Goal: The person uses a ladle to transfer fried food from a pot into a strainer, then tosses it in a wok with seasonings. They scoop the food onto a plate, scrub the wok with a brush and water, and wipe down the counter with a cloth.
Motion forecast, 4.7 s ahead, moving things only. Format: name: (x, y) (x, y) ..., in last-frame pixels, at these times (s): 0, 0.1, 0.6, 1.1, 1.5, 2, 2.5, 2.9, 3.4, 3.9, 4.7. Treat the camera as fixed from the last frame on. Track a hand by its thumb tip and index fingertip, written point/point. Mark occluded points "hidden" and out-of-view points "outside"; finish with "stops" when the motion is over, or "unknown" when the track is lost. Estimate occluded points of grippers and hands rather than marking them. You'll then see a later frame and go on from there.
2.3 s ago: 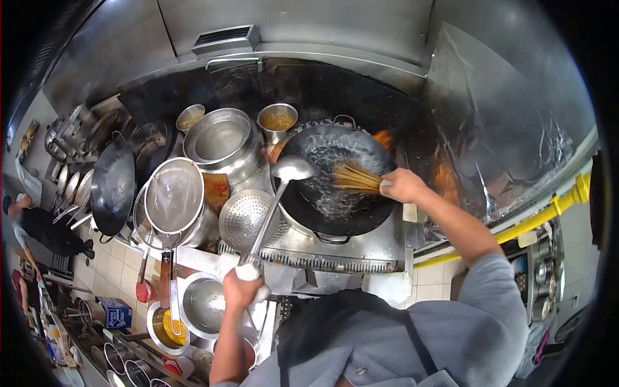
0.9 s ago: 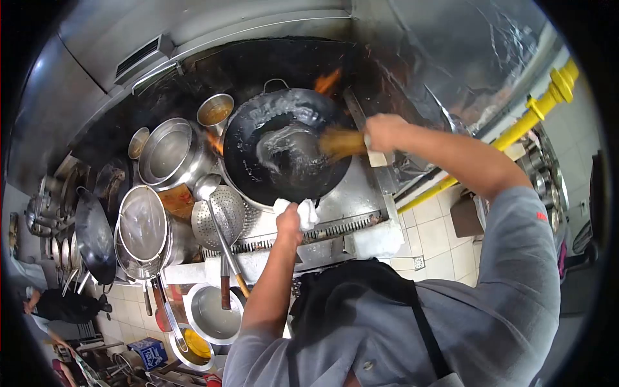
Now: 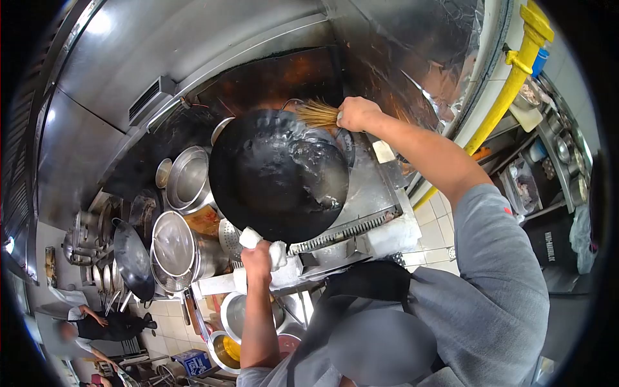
black two-handled wok: (279, 175) (280, 175) (275, 170) (295, 174) (285, 171) (291, 162) (293, 161) (293, 161) (293, 161) hidden hidden
bamboo wok brush: (322, 115) (325, 119) (341, 134) (357, 166) (376, 194) (379, 203) (379, 203) (379, 203) (379, 203) hidden hidden
small white towel: (265, 248) (264, 248) (238, 239) (245, 269) (281, 240) (304, 226) (288, 243) (280, 267) (284, 272) hidden hidden
left hand: (265, 241)/(266, 241) (262, 242)/(265, 244) (240, 236)/(240, 235) (255, 270)/(234, 251) (276, 231)/(282, 228) (296, 218)/(303, 214) (281, 227)/(288, 230) (281, 271)/(258, 255) (290, 275)/(267, 263) (495, 282)/(500, 272) (556, 281)/(558, 280)
right hand: (345, 121)/(344, 112) (346, 124)/(346, 115) (362, 142)/(367, 138) (367, 191)/(376, 177) (396, 225)/(400, 201) (378, 269)/(380, 265) (374, 266)/(376, 262) (404, 271)/(415, 274) (440, 283)/(447, 281) (482, 349)/(477, 356) (479, 360)/(471, 364)

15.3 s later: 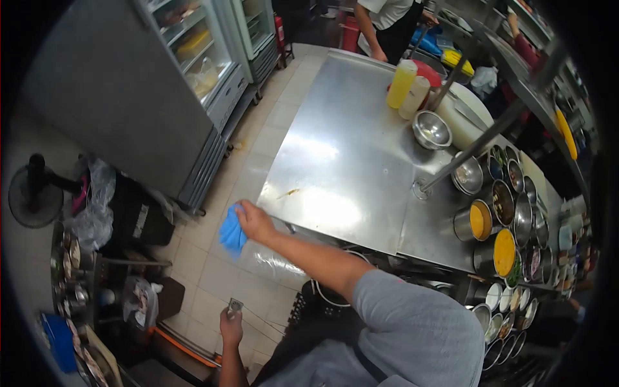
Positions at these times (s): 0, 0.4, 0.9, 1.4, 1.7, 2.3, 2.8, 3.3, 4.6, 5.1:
blue cleaning cloth: (232, 230) (291, 207) (280, 198) (303, 162) (386, 146) (287, 190) (394, 163) (438, 219) (375, 220) (297, 175)
left hand: (239, 313)/(226, 307) (317, 220)/(312, 197) (283, 186)/(260, 182) (320, 142)/(288, 139) (406, 149)/(394, 128) (299, 193)/(286, 178) (398, 174)/(403, 154) (453, 232)/(448, 218) (308, 212)/(299, 188) (207, 194)/(206, 185)
right hand: (238, 211)/(239, 206) (354, 212)/(367, 194) (435, 239)/(453, 230) (432, 239)/(451, 228) (433, 240)/(451, 228) (434, 240)/(451, 230) (433, 242)/(451, 232) (443, 251)/(461, 244) (368, 241)/(393, 224) (281, 188)/(297, 169)

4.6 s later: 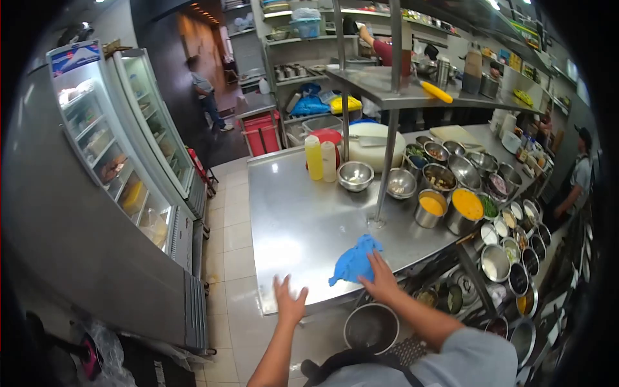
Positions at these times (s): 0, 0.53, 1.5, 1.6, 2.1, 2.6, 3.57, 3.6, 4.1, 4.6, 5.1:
blue cleaning cloth: (355, 261) (280, 269) (271, 238) (285, 252) (269, 178) (278, 242) (287, 226) (291, 227) (337, 213) (285, 290) (294, 292)
left hand: (305, 288)/(287, 276) (216, 321)/(211, 315) (182, 262)/(182, 260) (175, 264)/(174, 263) (182, 217)/(182, 217) (205, 203)/(209, 200) (283, 230)/(295, 216) (286, 232)/(298, 217) (339, 217)/(346, 199) (267, 296)/(293, 293) (285, 286)/(302, 286)
right hand: (360, 278)/(369, 254) (274, 285)/(277, 265) (263, 255)/(270, 238) (278, 265)/(290, 244) (258, 178)/(273, 170) (267, 241)/(288, 242) (284, 278)/(304, 290) (284, 282)/(304, 296) (278, 292)/(296, 312) (274, 294)/(292, 303) (253, 357)/(259, 370)

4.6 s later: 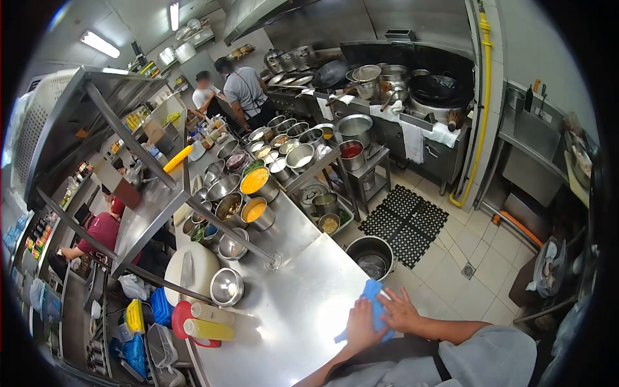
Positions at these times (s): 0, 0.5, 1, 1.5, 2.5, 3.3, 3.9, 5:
blue cleaning cloth: (371, 310) (368, 303) (343, 305) (328, 276) (311, 343) (319, 298) (294, 310) (303, 251)
left hand: (386, 324)/(371, 301) (367, 313)/(359, 298) (366, 313)/(351, 294) (355, 280)/(337, 264) (333, 338)/(313, 330) (321, 298)/(307, 290) (297, 310)/(283, 309) (307, 243)/(297, 255)
right hand: (381, 317)/(380, 296) (449, 302)/(455, 289) (475, 325)/(482, 326) (476, 318)/(482, 321) (476, 329)/(482, 332) (475, 328)/(480, 332) (489, 329)/(494, 333) (454, 197)/(462, 199)

